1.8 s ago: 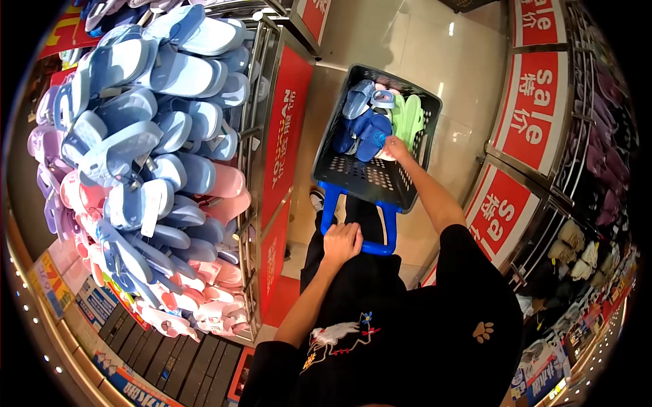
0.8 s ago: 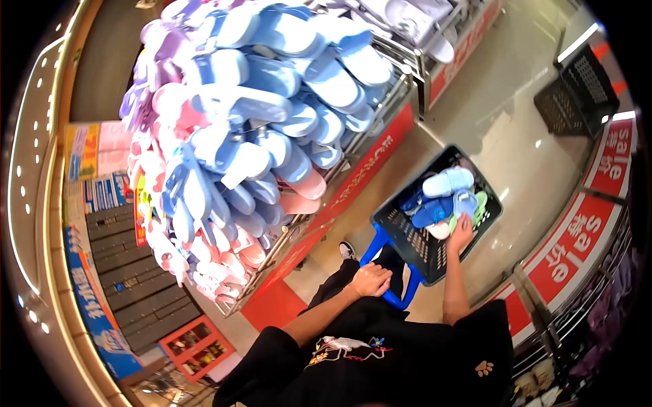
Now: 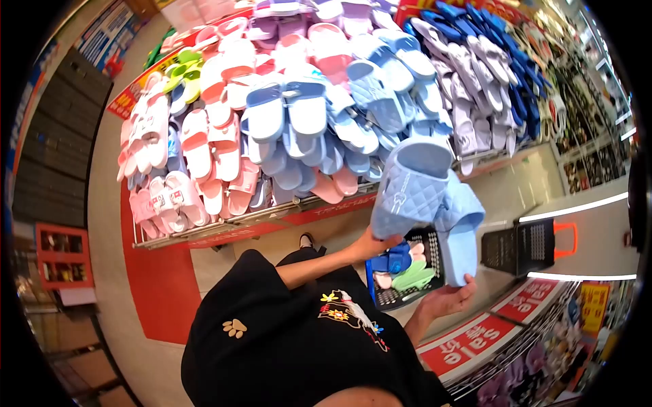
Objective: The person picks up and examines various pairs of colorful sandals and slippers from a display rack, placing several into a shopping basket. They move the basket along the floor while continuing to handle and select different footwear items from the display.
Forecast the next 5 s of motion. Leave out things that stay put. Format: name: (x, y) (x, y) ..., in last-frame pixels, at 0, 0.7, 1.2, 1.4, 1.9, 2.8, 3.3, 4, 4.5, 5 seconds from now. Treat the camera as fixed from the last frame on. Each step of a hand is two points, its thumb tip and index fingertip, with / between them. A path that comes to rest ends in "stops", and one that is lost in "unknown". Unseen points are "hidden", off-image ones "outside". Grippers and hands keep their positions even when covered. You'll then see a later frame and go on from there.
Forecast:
black shopping basket with blue handle: (405, 269) (405, 269) (405, 269) (405, 269) (405, 269) (447, 256) (483, 253) (490, 235) (501, 227) (493, 227)
pair of light blue quilted slippers: (430, 206) (346, 154) (287, 143) (316, 102) (382, 38) stops
pair of dark blue slippers: (389, 259) (389, 259) (389, 259) (389, 259) (389, 259) (389, 259) (389, 259) (389, 259) (389, 259) (439, 235)
left hand: (395, 233)/(396, 215) (259, 217)/(283, 197) (245, 196)/(253, 173) (263, 138)/(277, 123) (374, 50)/(381, 66) (437, 246)/(439, 237) (456, 278)/(459, 276) (463, 266)/(463, 263) (479, 258)/(478, 256) (480, 254)/(481, 255)
right hand: (473, 286)/(464, 276) (390, 233)/(394, 221) (313, 171)/(317, 159) (346, 139)/(351, 128) (418, 48)/(417, 44) (421, 271)/(414, 278) (460, 262)/(453, 272) (479, 268)/(477, 271) (480, 249)/(476, 251) (466, 230)/(457, 229)

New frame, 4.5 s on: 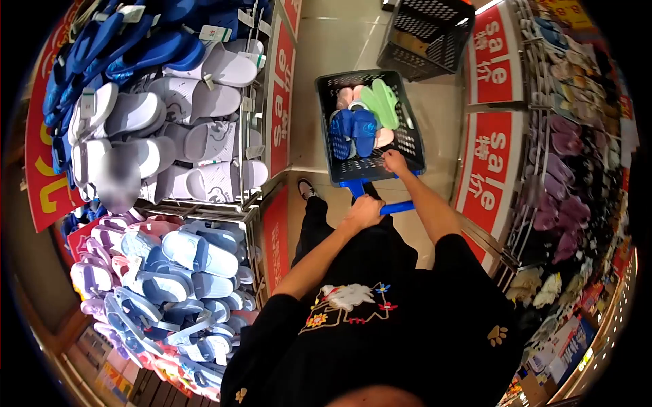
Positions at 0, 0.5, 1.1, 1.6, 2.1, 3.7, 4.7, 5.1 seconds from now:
black shopping basket with blue handle: (369, 130) (365, 119) (365, 118) (360, 103) (353, 91) (367, 83) stops
pair of dark blue slippers: (352, 132) (351, 123) (350, 121) (351, 89) outside hidden hidden hidden
pair of light green slippers: (380, 103) (380, 103) (380, 103) (380, 103) (380, 103) (380, 103) (381, 73) (383, 71)
left hand: (383, 213)/(381, 210) (381, 208)/(383, 202) (382, 205)/(385, 194) (373, 190)/(371, 185) (348, 160)/(347, 144) (313, 141)/(312, 139) (366, 116)/(364, 124) (364, 117)/(363, 125)
right hand: (384, 152)/(383, 156) (355, 124)/(348, 131) (355, 123)/(345, 126) (363, 90)/(357, 94) outside (408, 126)/(407, 130) (387, 77)/(393, 77) (378, 76)/(383, 77)

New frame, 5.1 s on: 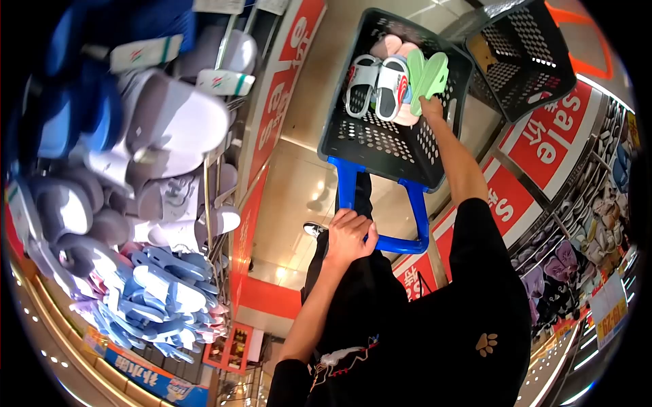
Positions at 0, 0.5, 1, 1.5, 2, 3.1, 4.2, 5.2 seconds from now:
black shopping basket with blue handle: (397, 106) (396, 81) stops
pair of light green slippers: (428, 78) (366, 253) (256, 386) (290, 371) (254, 379) (254, 361) (146, 349) (136, 326)
left hand: (372, 222)/(366, 230) (308, 312)/(309, 306) (256, 352)/(249, 342) (302, 352)/(299, 342) (259, 362)/(257, 352) (262, 357)/(261, 350) (238, 361)/(237, 356) (272, 324)/(275, 324)
right hand: (420, 96)/(426, 98) (382, 250)/(392, 235) (284, 383)/(275, 383) (301, 376)/(294, 379) (254, 379)/(250, 380) (244, 361)/(247, 357) (156, 356)/(153, 349) (206, 354)/(208, 352)

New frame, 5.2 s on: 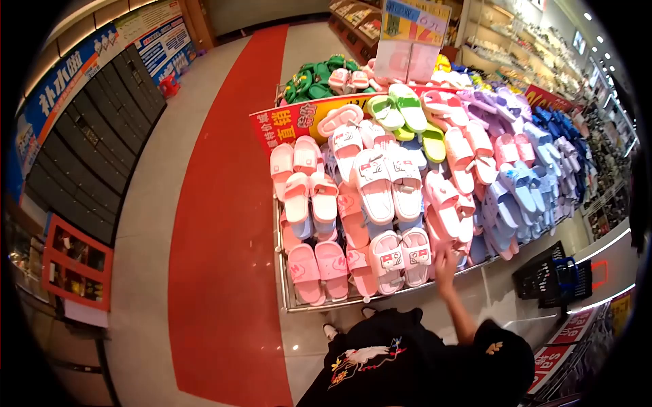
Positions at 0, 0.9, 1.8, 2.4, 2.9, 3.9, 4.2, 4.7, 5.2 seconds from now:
black shopping basket with blue handle: (542, 277) (542, 277) (542, 277) (542, 277) (542, 277) (542, 277) (583, 256) (577, 253) (560, 266)
left hand: (329, 376)/(332, 379) (319, 353)/(320, 354) (433, 341)/(430, 340) (449, 321)/(444, 326) (472, 300)/(467, 302) (525, 286)/(520, 288) (503, 292)/(498, 296) (541, 249)/(538, 252) (536, 263)/(533, 267)
right hand: (443, 249)/(440, 253) (426, 342)/(424, 339) (467, 366)/(463, 366) (485, 364)/(482, 367) (508, 336)/(505, 337) (579, 276)/(578, 274) (584, 266)/(585, 264) (578, 263)/(576, 266) (557, 276)/(555, 278)

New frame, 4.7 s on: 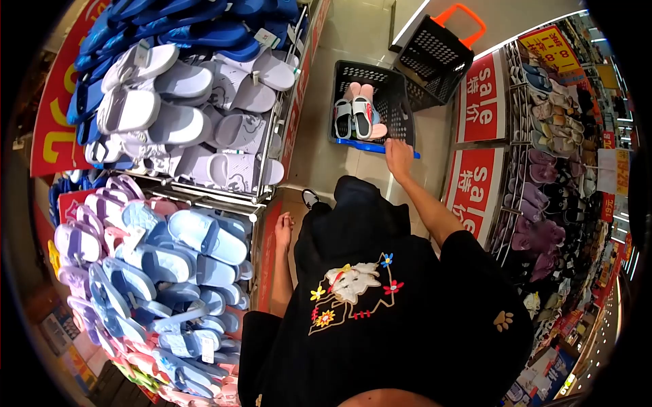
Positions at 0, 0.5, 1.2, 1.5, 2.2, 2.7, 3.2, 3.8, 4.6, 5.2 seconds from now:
black shopping basket with blue handle: (373, 107) (371, 106) (369, 111) (366, 111) (364, 106) (361, 86) (360, 61) (364, 43) (364, 26) (362, 19)
pair of white slides with red swirl: (354, 118) (354, 118) (356, 107) (354, 108) (354, 108) (354, 108) (354, 108) (354, 108) (355, 62) (357, 20)
left hand: (287, 216)/(291, 214) (304, 227)/(306, 229) (399, 150)/(385, 149) (405, 153)/(388, 153) (402, 143)/(386, 143) (396, 113)/(378, 114) (383, 65)/(368, 69) (368, 26)/(364, 33) (371, 14)/(367, 15) (375, 6)/(372, 11)
right hand: (389, 142)/(390, 143) (377, 133)/(376, 137) (374, 93)/(373, 94) (398, 59)/(396, 55) (409, 77)/(407, 73) (402, 95)/(401, 89) (393, 65)/(393, 74) (385, 40)/(384, 45) (352, 43)/(349, 47) (368, 4)/(362, 8)

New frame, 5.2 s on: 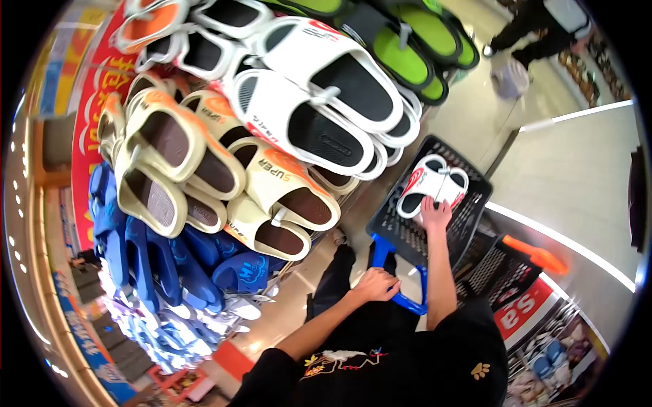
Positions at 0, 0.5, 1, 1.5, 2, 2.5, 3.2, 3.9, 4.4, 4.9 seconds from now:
black shopping basket with blue handle: (432, 203) (406, 229) (407, 222) (416, 205) (430, 197) (454, 181) (511, 137) (523, 75) (531, 51) (530, 24)
pair of white slides with red swirl: (433, 187) (446, 145) (230, 55) (248, 53) (248, 53) (248, 53) (248, 53) (248, 53) (248, 53) hidden
left hand: (398, 284)/(391, 286) (406, 281)/(398, 279) (410, 271)/(402, 268) (416, 263)/(408, 260) (420, 259)/(412, 259) (437, 244)/(428, 244) (477, 162)/(466, 164) (518, 97)/(509, 99) (534, 73)/(527, 77) (536, 47)/(529, 52)
right hand: (446, 201)/(438, 196) (478, 227)/(469, 188) (187, 39)/(201, 35) (428, 269)/(428, 271) (435, 262)/(432, 269) (451, 246)/(446, 255) (486, 173)/(481, 183) (523, 106)/(520, 116) (539, 79)/(539, 88) (544, 45)/(544, 51)

